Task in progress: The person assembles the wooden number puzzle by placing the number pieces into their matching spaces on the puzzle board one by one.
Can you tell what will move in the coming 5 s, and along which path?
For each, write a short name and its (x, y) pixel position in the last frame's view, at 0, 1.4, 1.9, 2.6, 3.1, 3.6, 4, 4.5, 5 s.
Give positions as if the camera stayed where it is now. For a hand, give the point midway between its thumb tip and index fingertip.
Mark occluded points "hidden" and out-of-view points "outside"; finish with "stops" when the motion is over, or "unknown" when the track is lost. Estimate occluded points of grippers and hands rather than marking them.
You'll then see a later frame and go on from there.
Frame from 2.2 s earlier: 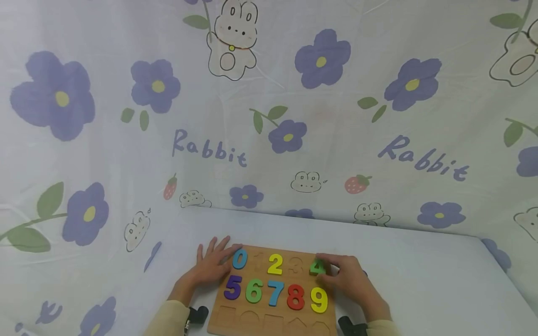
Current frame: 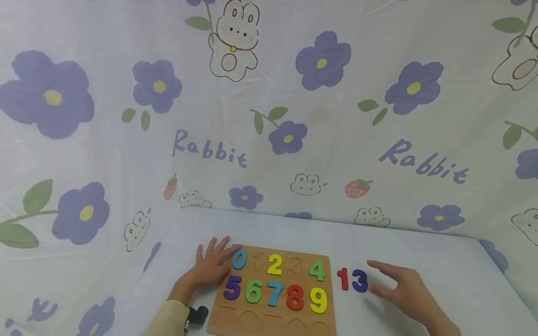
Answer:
purple number 3 piece: (360, 281) (361, 278) (340, 263) (306, 259) (296, 266) (294, 270) stops
right hand: (362, 265) (355, 267) (338, 253) (305, 249) (297, 255) (293, 261) (292, 261) (300, 259) (327, 260)

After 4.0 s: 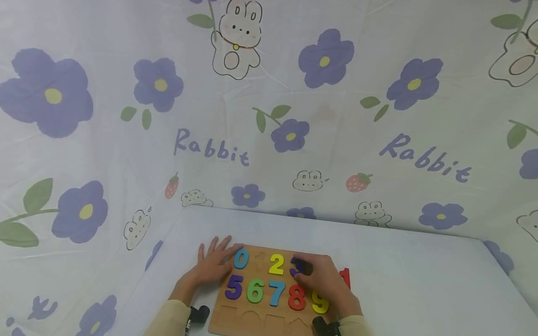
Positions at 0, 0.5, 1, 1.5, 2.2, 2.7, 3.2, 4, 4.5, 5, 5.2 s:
red number 1 piece: (346, 277) (346, 277) (346, 277) (346, 277) (346, 276) (332, 260) (294, 247) (265, 256) (260, 260) stops
right hand: (295, 257) (304, 255) (330, 255) (343, 263) (341, 266) (330, 249) (295, 237) (267, 247) (262, 251) (266, 249) (281, 246)

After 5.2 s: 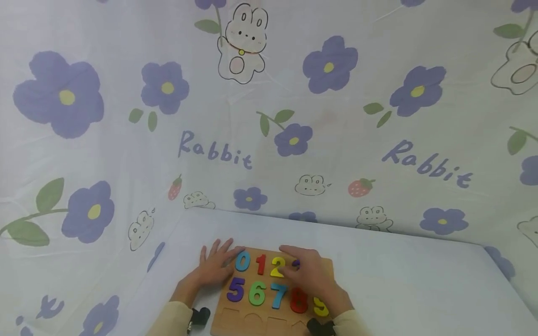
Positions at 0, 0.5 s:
left hand: (246, 248) (231, 235)
right hand: (283, 250) (344, 252)

